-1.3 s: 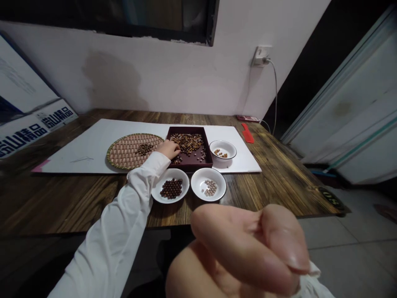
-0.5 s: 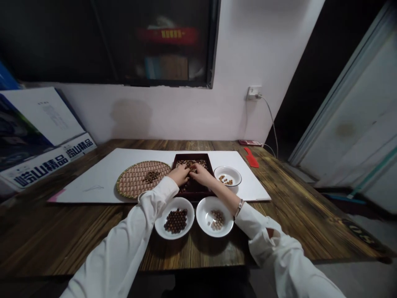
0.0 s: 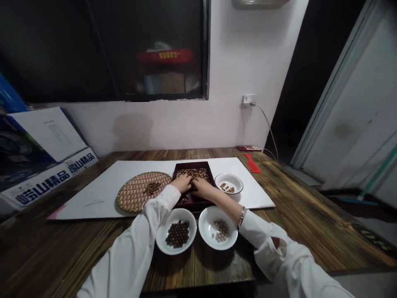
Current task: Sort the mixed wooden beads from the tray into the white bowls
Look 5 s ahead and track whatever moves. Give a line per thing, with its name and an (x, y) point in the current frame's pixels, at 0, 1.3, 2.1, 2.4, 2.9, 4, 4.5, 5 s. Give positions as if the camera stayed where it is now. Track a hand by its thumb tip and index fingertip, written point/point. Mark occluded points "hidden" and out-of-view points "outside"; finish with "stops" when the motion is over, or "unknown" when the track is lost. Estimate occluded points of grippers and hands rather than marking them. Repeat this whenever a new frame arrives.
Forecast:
right hand: (193, 192)/(190, 185) (191, 191)/(190, 193) (182, 194)/(193, 196) (183, 193)/(188, 196) (190, 189)/(191, 188) (194, 179)/(192, 184) (194, 184)/(186, 184) (194, 187)/(188, 187)

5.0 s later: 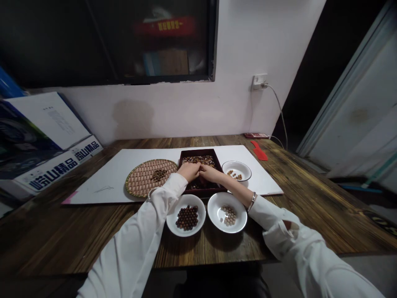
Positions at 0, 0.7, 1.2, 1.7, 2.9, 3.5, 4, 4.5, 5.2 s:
left hand: (199, 171)/(198, 169) (198, 170)/(198, 171) (196, 174)/(201, 170) (193, 164)/(194, 163) (179, 163)/(178, 165) stops

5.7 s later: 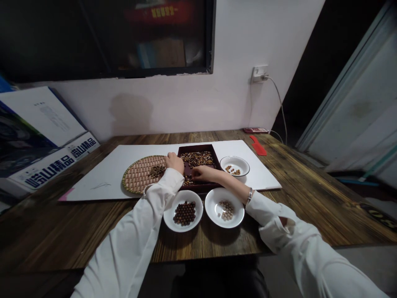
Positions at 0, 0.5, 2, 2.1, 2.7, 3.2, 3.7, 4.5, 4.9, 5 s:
left hand: (177, 159)/(176, 161) (177, 159)/(176, 161) (183, 164)/(175, 160) (183, 164)/(175, 160) (188, 165)/(182, 154) (190, 167)/(186, 164) (190, 167)/(187, 163) (195, 171)/(195, 167) stops
right hand: (193, 179)/(192, 179) (193, 179)/(192, 179) (191, 172)/(195, 178) (191, 172)/(195, 178) (185, 174)/(195, 180) (189, 178)/(192, 180) (191, 179)/(191, 180) (196, 170)/(194, 170) stops

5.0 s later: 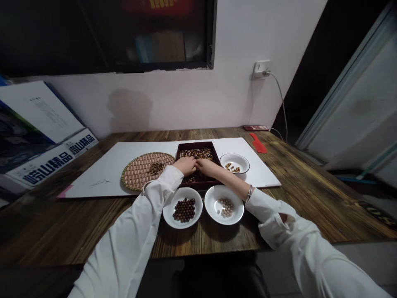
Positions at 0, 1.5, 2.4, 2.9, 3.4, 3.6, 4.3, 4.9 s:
left hand: (195, 166)/(194, 164) (192, 164)/(193, 165) (193, 161)/(193, 163) (189, 159)/(187, 158) (189, 158)/(186, 157) (189, 158)/(185, 156) (185, 155)/(185, 156) (177, 155)/(177, 156)

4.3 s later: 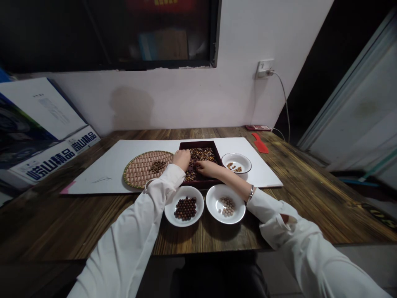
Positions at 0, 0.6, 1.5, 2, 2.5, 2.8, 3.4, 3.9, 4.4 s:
left hand: (186, 154)/(187, 155) (179, 154)/(178, 155) (179, 153)/(178, 154) (179, 153)/(179, 155) (179, 153)/(179, 156) (179, 153)/(178, 155) (180, 153)/(178, 155) (183, 159)/(178, 149) (189, 159)/(189, 158)

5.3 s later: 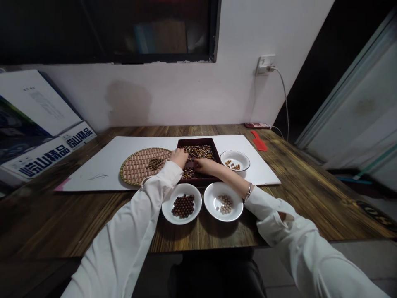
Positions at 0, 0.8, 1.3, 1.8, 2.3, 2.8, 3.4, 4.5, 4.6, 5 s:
left hand: (185, 156)/(185, 157) (188, 157)/(189, 158) (188, 156)/(189, 159) (187, 156)/(188, 157) (188, 157)/(188, 156) (189, 157)/(187, 154) (187, 156)/(186, 155) (189, 159)/(189, 159) (190, 159)/(189, 159) (194, 157)/(193, 157)

